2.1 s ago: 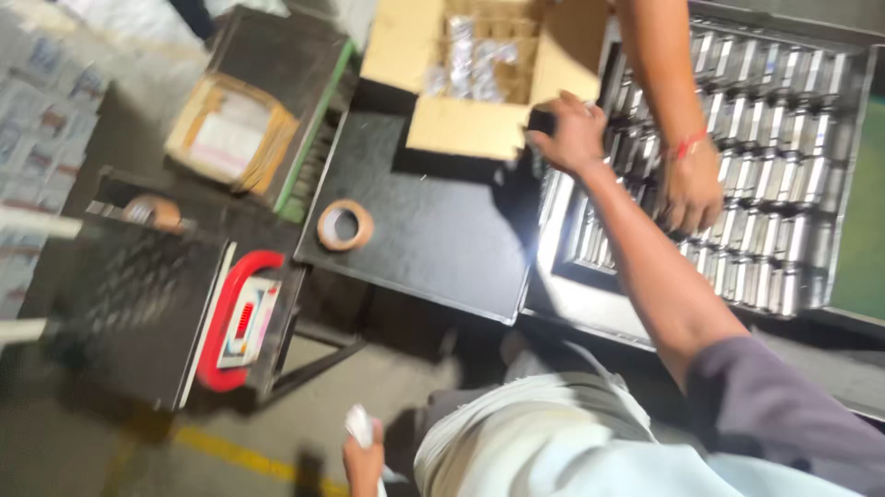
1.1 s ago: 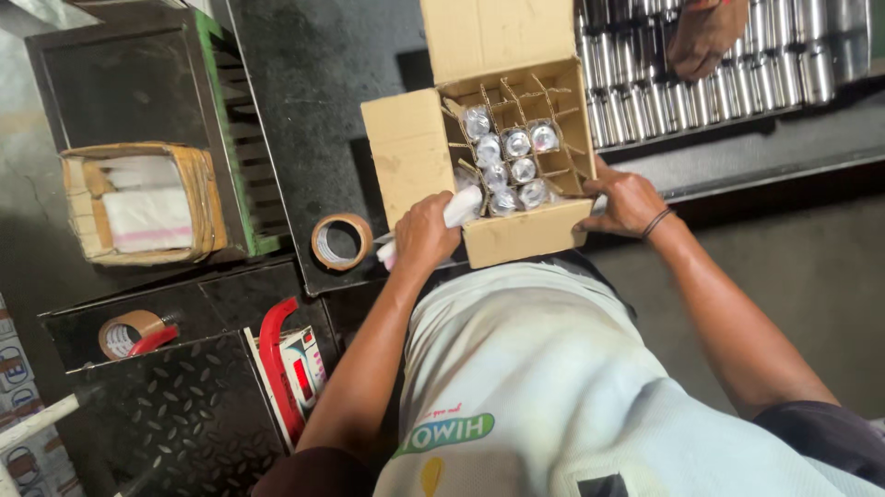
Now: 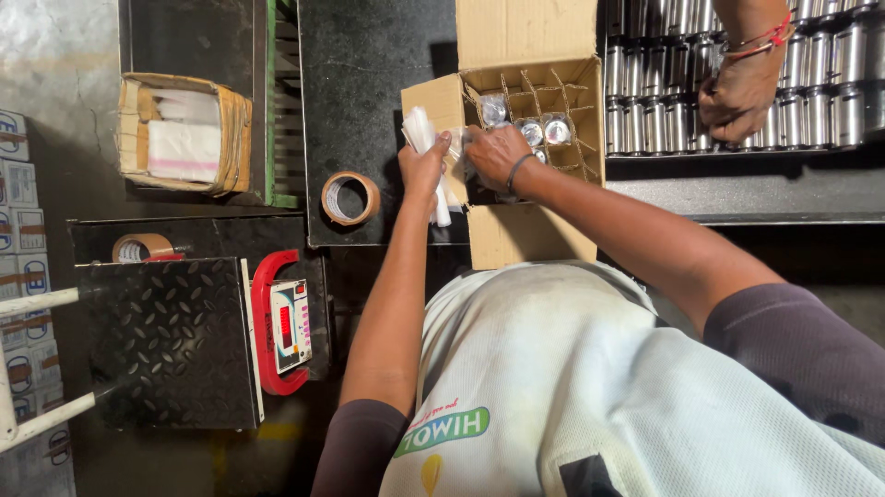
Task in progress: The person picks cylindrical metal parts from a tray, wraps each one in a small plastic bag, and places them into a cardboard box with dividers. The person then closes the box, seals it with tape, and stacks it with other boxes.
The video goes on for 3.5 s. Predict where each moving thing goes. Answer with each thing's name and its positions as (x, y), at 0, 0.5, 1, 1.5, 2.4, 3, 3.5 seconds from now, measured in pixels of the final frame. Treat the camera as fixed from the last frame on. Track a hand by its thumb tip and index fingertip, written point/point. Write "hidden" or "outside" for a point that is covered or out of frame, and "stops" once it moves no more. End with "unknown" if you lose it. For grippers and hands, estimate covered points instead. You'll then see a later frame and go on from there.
bundle of plastic bags: (429, 163) (432, 188) (435, 172) (438, 172) (444, 187) (444, 177) (465, 219)
metal cylinder: hidden (514, 175) (486, 186) stops
clear plastic bag: (458, 142) (528, 150) (483, 181) (479, 189) stops
left hand: (451, 124)/(448, 129) (468, 195)/(474, 175) (467, 178)/(468, 163) (473, 177)/(465, 164) (471, 173)/(459, 166) (465, 172)/(459, 165) (461, 186)/(473, 180)
right hand: (475, 168)/(481, 158) (542, 174)/(542, 156) (492, 200)/(492, 168) (500, 203)/(488, 186) (583, 185)/(581, 176) (587, 137)/(578, 134) (581, 164)/(575, 164)

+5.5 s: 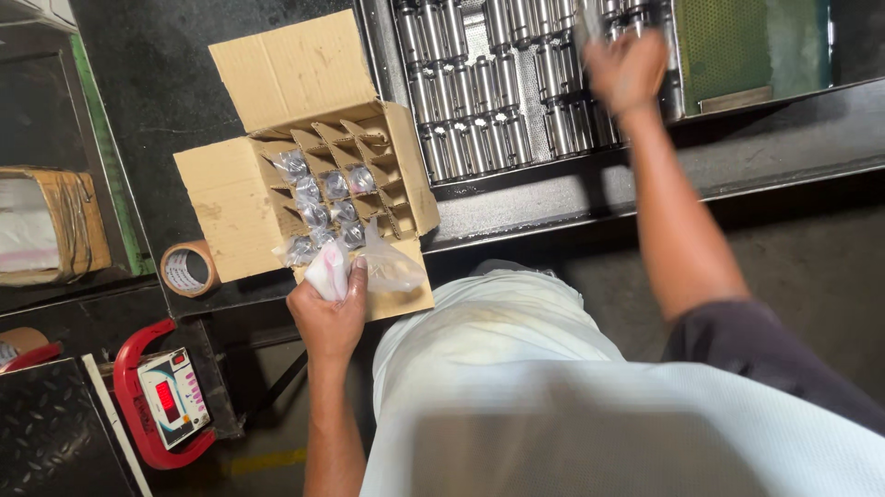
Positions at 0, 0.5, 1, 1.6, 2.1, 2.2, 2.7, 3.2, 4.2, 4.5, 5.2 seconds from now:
bundle of plastic bags: (328, 276) (339, 264) (322, 304) (321, 294) (341, 298) (336, 301) (316, 320) (309, 316) (353, 259) (329, 269) (349, 232)
clear plastic bag: (389, 265) (389, 272) (370, 315) (367, 305) (383, 315) (379, 317) (359, 326) (355, 319) (335, 242) (386, 231) (400, 221)
metal cylinder: (590, 21) (568, 117) hidden hidden hidden hidden hidden hidden hidden hidden hidden
metal cylinder: hidden hidden hidden (544, 101) (546, 100) (552, 84) hidden hidden hidden hidden hidden
left hand: (360, 260)/(351, 270) (372, 254)/(361, 256) (355, 288)/(351, 291) (355, 279)/(350, 282) (371, 287)/(361, 295) (367, 290)/(360, 294) (348, 303)/(342, 308) (343, 297)/(338, 309) (372, 261)/(351, 237) (348, 259)/(336, 249) (374, 226)/(363, 219)
right hand: (583, 38)/(599, 61) (559, 103)/(576, 88) unknown

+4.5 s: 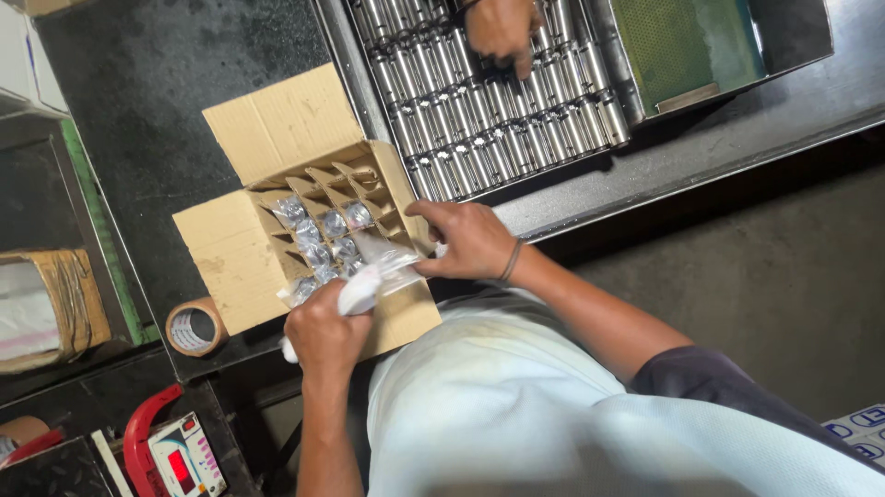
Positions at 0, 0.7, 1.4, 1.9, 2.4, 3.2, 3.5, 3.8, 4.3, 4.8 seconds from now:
bundle of plastic bags: (339, 306) (353, 269) (349, 302) (324, 365) (293, 349) (329, 309) (330, 272) (346, 267) (319, 286) (326, 275)
clear plastic bag: (389, 262) (400, 251) (393, 285) (375, 344) (315, 264) hidden hidden hidden hidden hidden
metal cylinder: hidden (532, 149) (388, 260) (391, 332) (319, 259) hidden hidden hidden hidden hidden
metal cylinder: hidden hidden (476, 70) (476, 70) (476, 70) (476, 70) (476, 70) (476, 70) (478, 84) (401, 255)
clear plastic bag: hidden hidden hidden hidden hidden (346, 242) (389, 284) (398, 261) (359, 272) (356, 244)
left hand: (356, 295)/(342, 287) (377, 259)/(365, 255) (366, 281)/(369, 276) (355, 364)/(349, 357) (287, 312)/(285, 318) (310, 287)/(324, 275) (358, 264)/(354, 262) (374, 270)/(351, 260) (345, 267)/(334, 266) (354, 259)/(354, 264)
right hand: (432, 247)/(423, 209) (550, 157)/(544, 176) (395, 258)/(381, 254) (405, 335)/(386, 320) (324, 265)/(317, 248) (357, 236)/(368, 246) (397, 269)/(408, 254) (401, 261)/(391, 220) (497, 93)/(497, 66) (443, 227)/(436, 249)

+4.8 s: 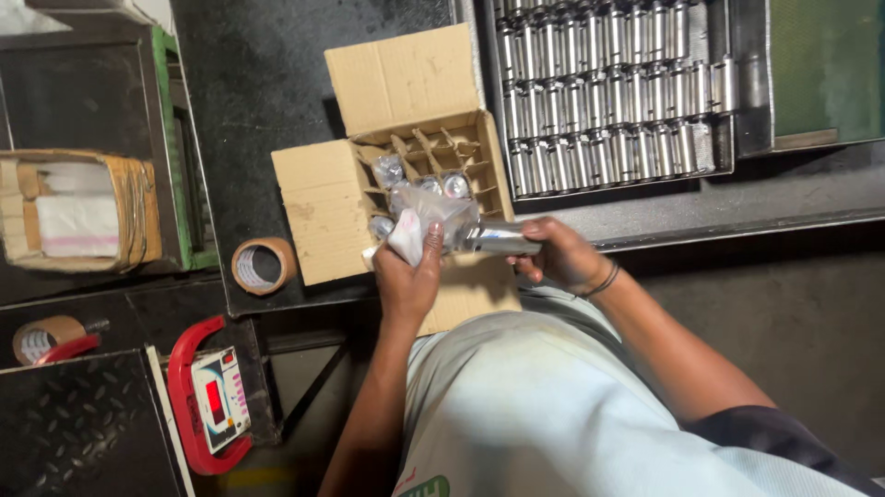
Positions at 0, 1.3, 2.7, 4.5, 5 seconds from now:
bundle of plastic bags: (407, 242) (376, 302) (362, 250) (374, 255) (370, 258)
metal cylinder: (501, 239) (372, 193) hidden hidden hidden
clear plastic bag: (442, 217) (383, 188) hidden hidden hidden
metal cylinder: hidden hidden (667, 11) (696, 5) (678, 32)
left hand: (440, 232)/(434, 237) (375, 277)/(377, 261) (375, 246)/(362, 246) (383, 244)/(373, 246) (379, 241)/(370, 250)
right hand: (533, 218)/(517, 238) (385, 205)/(377, 190) (642, 6)/outside (666, 12)/outside (676, 27)/(706, 29)

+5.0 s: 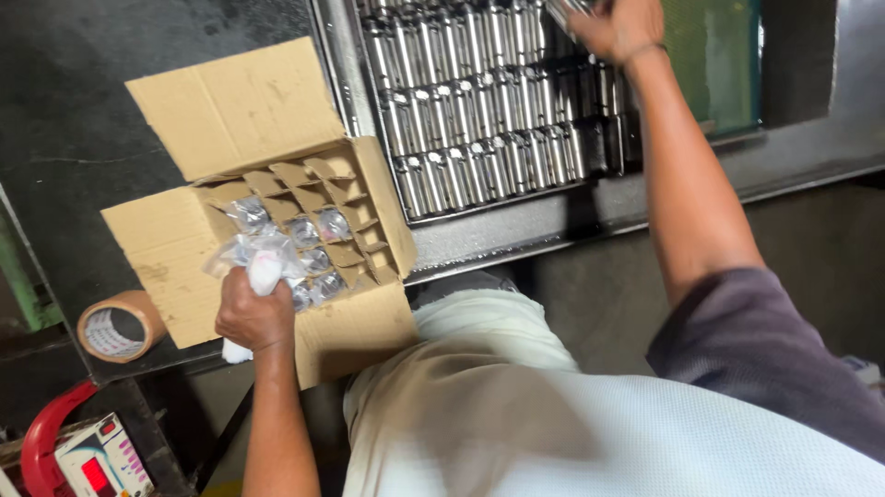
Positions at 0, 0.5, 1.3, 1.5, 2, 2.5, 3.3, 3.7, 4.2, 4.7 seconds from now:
bundle of plastic bags: (259, 290) (254, 282) (262, 285) (260, 282) (255, 271) (261, 268) (260, 282) stops
clear plastic bag: (252, 254) (253, 249) (259, 249) (260, 248) (256, 240) (261, 236) (257, 253) stops
metal cylinder: (567, 14) (597, 144) hidden hidden hidden hidden hidden hidden hidden hidden
metal cylinder: hidden hidden outside (506, 60) (608, 136) (614, 144) (612, 143) hidden hidden hidden
metal cylinder: hidden hidden hidden hidden hidden hidden outside (559, 11) (594, 13) (600, 7)
right hand: (564, 9)/(594, 11) (591, 159)/(599, 146) outside (507, 65)/(518, 66) (609, 142)/(624, 133) (602, 151)/(625, 135) outside (554, 10)/(575, 20) (580, 47)/(603, 30) (595, 39)/(608, 21)

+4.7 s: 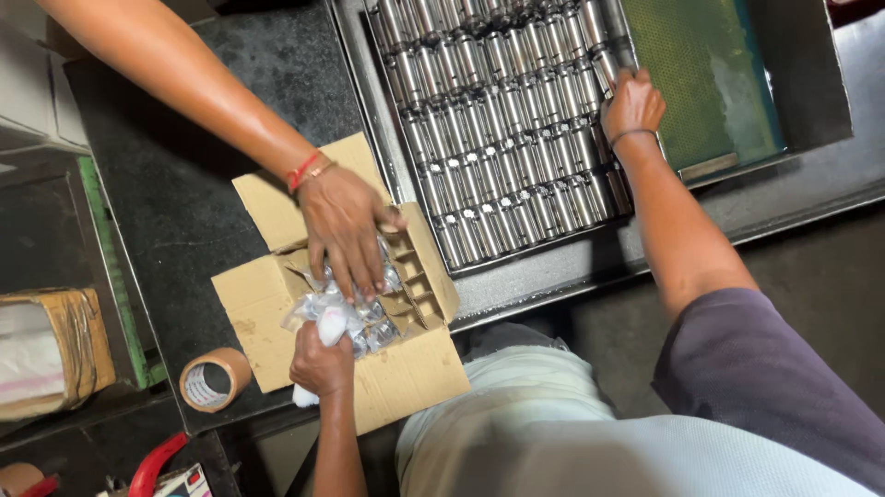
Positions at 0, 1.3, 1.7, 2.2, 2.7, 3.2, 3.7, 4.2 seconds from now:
bundle of plastic bags: (326, 338) (329, 361) (376, 345) (307, 394) (318, 412) (354, 358) (321, 348) (331, 390)
clear plastic bag: (322, 309) (359, 324) (318, 331) (314, 293) (311, 264) (303, 283) stops
metal cylinder: hidden (449, 133) (351, 319) (325, 289) (313, 264) (305, 284) stops
clear plastic bag: hidden hidden hidden hidden hidden (350, 316) (358, 307) (351, 338)
left hand: (337, 325)/(323, 328) (352, 330)/(350, 339) (391, 326)/(381, 314) (289, 356)/(297, 359) (299, 375)/(303, 374) (316, 331)/(323, 314) (343, 331)/(328, 336) (348, 365)/(340, 360)
right hand: (607, 98)/(616, 81) (473, 141)/(474, 154) (404, 329)/(401, 292) (329, 276)/(321, 269) (320, 269)/(306, 248) (352, 297)/(357, 297) (400, 286)/(382, 231) (390, 92)/(421, 107)

